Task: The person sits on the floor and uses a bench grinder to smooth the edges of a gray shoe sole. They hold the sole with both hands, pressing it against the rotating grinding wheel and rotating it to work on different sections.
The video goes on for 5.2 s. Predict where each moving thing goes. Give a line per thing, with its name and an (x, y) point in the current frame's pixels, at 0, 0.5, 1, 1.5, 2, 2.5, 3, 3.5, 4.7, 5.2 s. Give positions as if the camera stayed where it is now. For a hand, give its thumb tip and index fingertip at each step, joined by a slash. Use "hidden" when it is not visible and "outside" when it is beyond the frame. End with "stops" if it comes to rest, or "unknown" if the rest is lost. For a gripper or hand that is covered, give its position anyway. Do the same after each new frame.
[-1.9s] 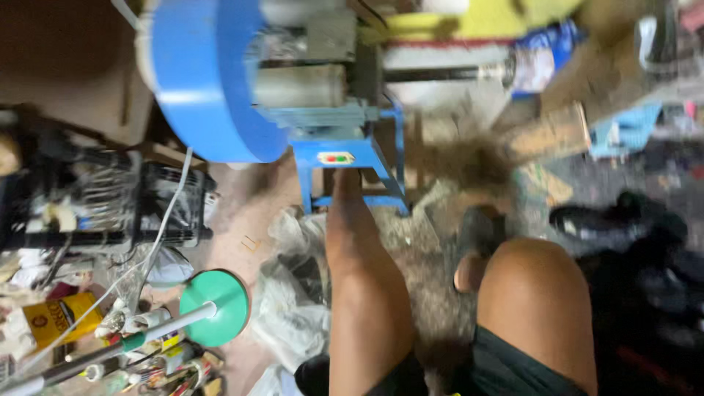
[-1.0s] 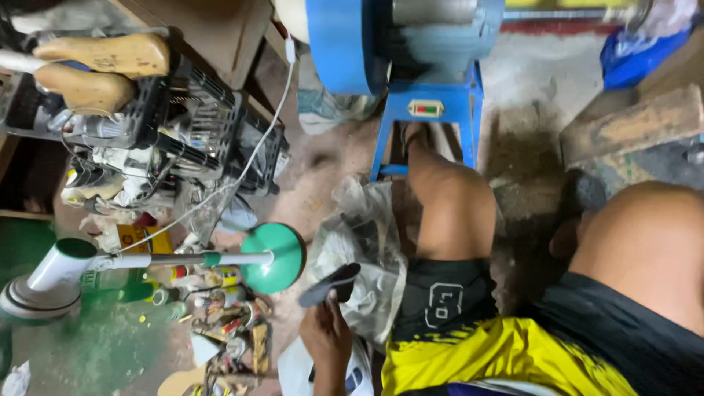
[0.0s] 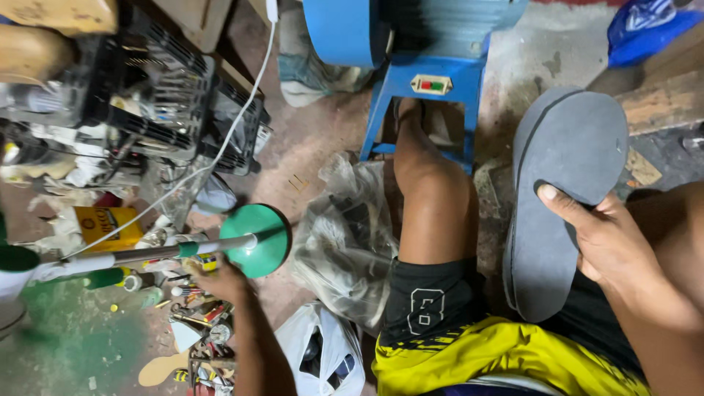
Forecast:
gray shoe sole: (567, 198) (580, 196) (561, 236) (591, 258) (594, 281) outside outside (653, 240) (555, 142) (568, 127)
gray shoe sole: (524, 205) (537, 203) (514, 216) (531, 216) (530, 189) (465, 271) stops
lamp with round green base: (165, 253) (157, 272) (242, 276) hidden hidden hidden hidden hidden hidden hidden
left hand: (219, 251)/(205, 260) (183, 254)/(180, 256) (225, 224)/(224, 223) (345, 230)/(340, 199) (561, 201)/(573, 216) (504, 223)/(480, 215) (456, 172)/(465, 174) (403, 121)/(411, 118) (556, 145)/(561, 155) (562, 147)/(570, 144)
right hand: (547, 193)/(541, 178) (561, 192)/(559, 177) (564, 217)/(557, 227) (610, 243)/(598, 215) (646, 255)/(629, 260) outside outside outside/(692, 206) (601, 140)/(593, 151) (607, 120)/(609, 136)

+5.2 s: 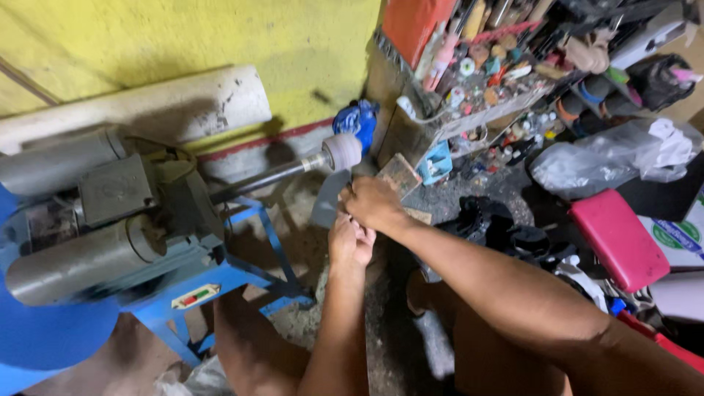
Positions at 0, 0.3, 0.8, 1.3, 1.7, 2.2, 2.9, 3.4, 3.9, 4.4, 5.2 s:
gray shoe sole: (331, 199) (339, 188) (332, 191) (340, 183) (342, 186) (379, 238) (354, 202) (341, 190) (340, 175) (340, 175) (352, 173)
left hand: (344, 208)/(347, 202) (347, 192)/(355, 194) (344, 193)/(352, 196) (357, 200)/(355, 190) (352, 190)/(364, 202) (374, 220)/(369, 217) (318, 183)/(318, 179) (344, 193)/(342, 189) (344, 184)/(347, 174) (350, 186)/(345, 172) (350, 180)/(365, 180)
right hand: (342, 191)/(356, 196) (351, 181)/(362, 182) (350, 178)/(358, 184) (350, 178)/(361, 179) (366, 178)/(374, 185) (363, 194)/(365, 189) (347, 193)/(342, 180) (374, 206)/(370, 203) (360, 180)/(361, 181) (357, 174)/(361, 176) (381, 178)/(384, 186)

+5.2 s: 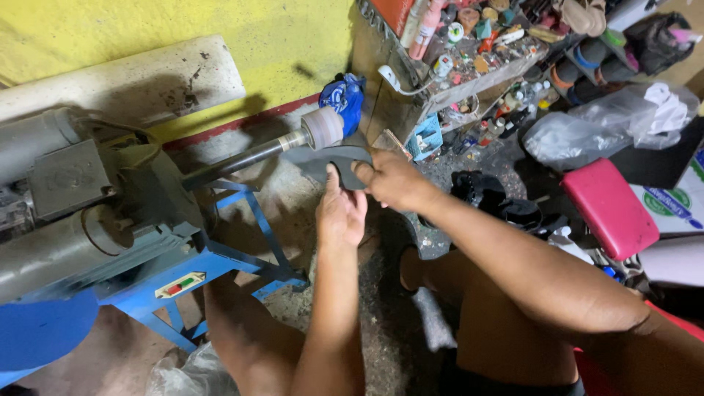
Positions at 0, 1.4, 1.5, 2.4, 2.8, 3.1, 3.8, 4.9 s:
gray shoe sole: (327, 164) (345, 187) (339, 186) (338, 193) (348, 201) (342, 200) (346, 196) (353, 222)
left hand: (326, 172)/(342, 170) (322, 161)/(340, 157) (316, 164)/(334, 159) (313, 164)/(324, 158) (313, 165)/(327, 162) (314, 160)/(328, 160) (315, 153)/(329, 152) (325, 175)/(316, 165)
right hand: (356, 168)/(361, 176) (347, 182)/(350, 183) (343, 179)/(344, 176) (348, 191)/(345, 172) (362, 201)/(363, 179) (345, 188)/(348, 172) (349, 176)/(346, 162) (351, 194)/(350, 179)

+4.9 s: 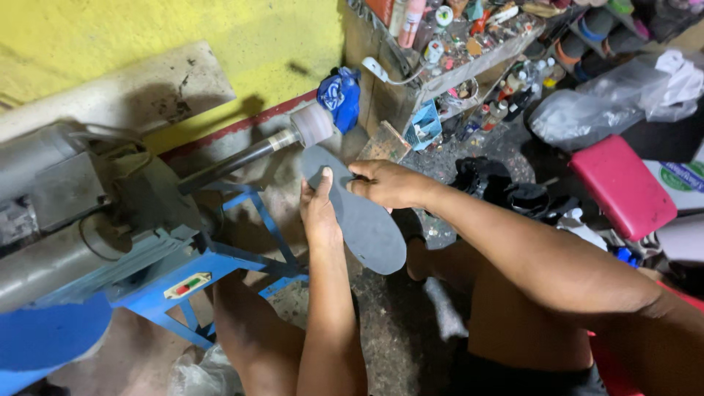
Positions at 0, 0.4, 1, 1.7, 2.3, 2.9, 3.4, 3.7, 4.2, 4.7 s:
gray shoe sole: (355, 215) (348, 209) (340, 193) (348, 216) (356, 224) (351, 213) (355, 223) (356, 225) (352, 219) (353, 218)
left hand: (326, 168)/(318, 160) (314, 153)/(331, 152) (323, 149)/(331, 138) (315, 156)/(331, 158) (319, 159)/(331, 153) (314, 149)/(329, 146) (320, 159)/(333, 152) (325, 159)/(334, 148) (323, 163)/(329, 160) (318, 153)/(328, 146)
right hand: (351, 186)/(351, 172) (335, 175)/(337, 173) (330, 161)/(332, 157) (342, 193)/(336, 184) (336, 179)/(344, 171) (328, 163)/(338, 163) (337, 177)/(345, 163) (339, 182)/(347, 158) (330, 165)/(338, 166) (325, 157)/(337, 161)

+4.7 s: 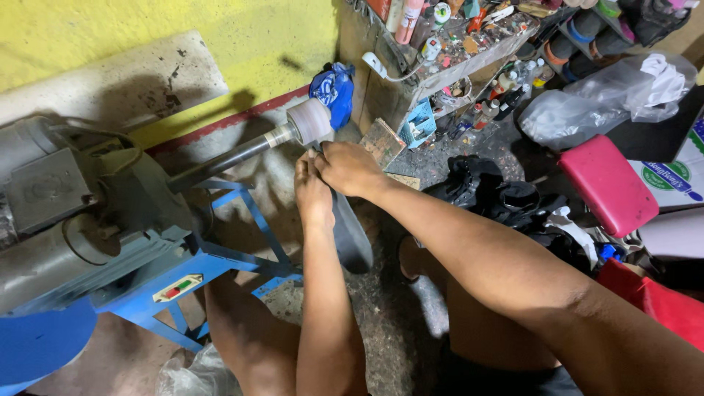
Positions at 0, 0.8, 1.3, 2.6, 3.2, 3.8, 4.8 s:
gray shoe sole: (347, 220) (344, 218) (338, 214) (327, 197) (325, 189) (328, 189) (367, 226)
left hand: (308, 153)/(319, 146) (316, 161)/(319, 150) (308, 171)/(314, 164) (316, 175)/(312, 171) (312, 163)/(315, 160) (314, 167)/(313, 161) (325, 205)/(284, 185)
right hand: (316, 157)/(328, 161) (327, 172)/(330, 164) (318, 168)/(323, 163) (325, 167)/(325, 170) (318, 162)/(328, 155) (324, 162)/(329, 164) (361, 213)/(369, 208)

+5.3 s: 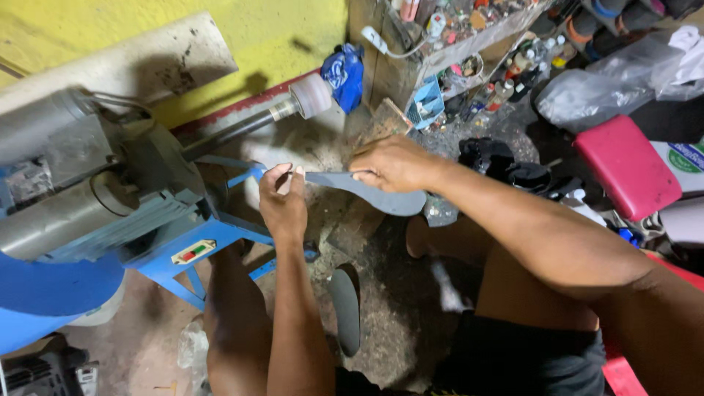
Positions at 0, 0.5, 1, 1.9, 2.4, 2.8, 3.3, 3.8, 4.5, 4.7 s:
gray shoe sole: (363, 189) (347, 169) (316, 151) (322, 145) (318, 135) (323, 130) (325, 131) (322, 132) (329, 128) (330, 130)
left hand: (298, 170)/(288, 167) (330, 188)/(326, 184) (304, 180)/(316, 169) (312, 150)/(324, 147) (318, 141)/(329, 140) (320, 136)/(332, 129) (322, 137)/(334, 133) (317, 139)/(323, 134) (323, 133)/(323, 126) (324, 133)/(325, 124)
right hand: (360, 181)/(363, 175) (360, 136)/(374, 103) (331, 185)/(343, 153) (331, 154)/(336, 154) (329, 141)/(332, 141) (329, 133)/(337, 135) (333, 131)/(340, 130) (334, 135)/(338, 132) (338, 134)/(338, 125) (340, 134)/(340, 127)

